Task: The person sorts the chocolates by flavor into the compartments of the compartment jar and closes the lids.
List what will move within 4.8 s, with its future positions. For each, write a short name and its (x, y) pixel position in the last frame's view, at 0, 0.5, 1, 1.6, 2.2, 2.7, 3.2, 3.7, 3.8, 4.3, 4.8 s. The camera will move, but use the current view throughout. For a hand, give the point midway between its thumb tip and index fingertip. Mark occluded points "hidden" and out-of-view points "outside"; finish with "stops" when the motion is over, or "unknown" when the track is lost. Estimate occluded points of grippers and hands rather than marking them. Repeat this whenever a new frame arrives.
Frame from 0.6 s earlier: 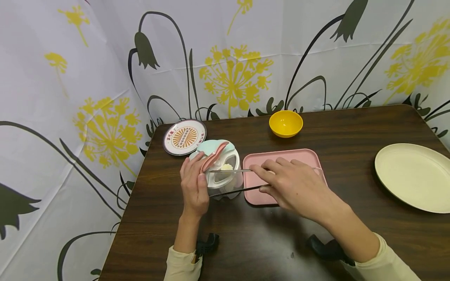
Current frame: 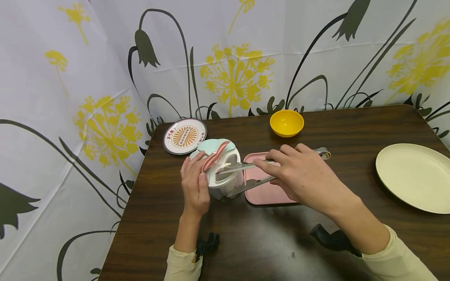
metal tongs: (271, 168) (269, 162) (270, 163) (270, 160) (307, 162) (351, 176) (365, 182) stops
right hand: (255, 172) (253, 164) (253, 166) (253, 164) (285, 163) (335, 169) (354, 176) (353, 176) (352, 177) (351, 178) (345, 166)

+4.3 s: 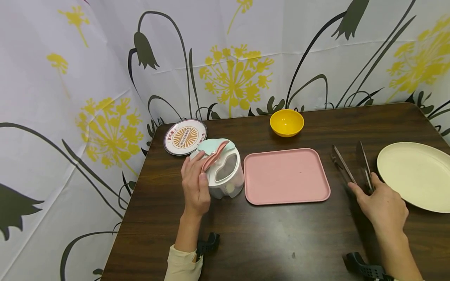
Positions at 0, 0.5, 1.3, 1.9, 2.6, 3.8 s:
pink hinged jar lid: (215, 156) (215, 156) (215, 156) (216, 161) (223, 167) (224, 168)
left hand: (199, 166) (199, 166) (199, 166) (202, 167) (210, 173) (211, 173)
right hand: (351, 177) (344, 165) (230, 158) (219, 155) (226, 166) (229, 168)

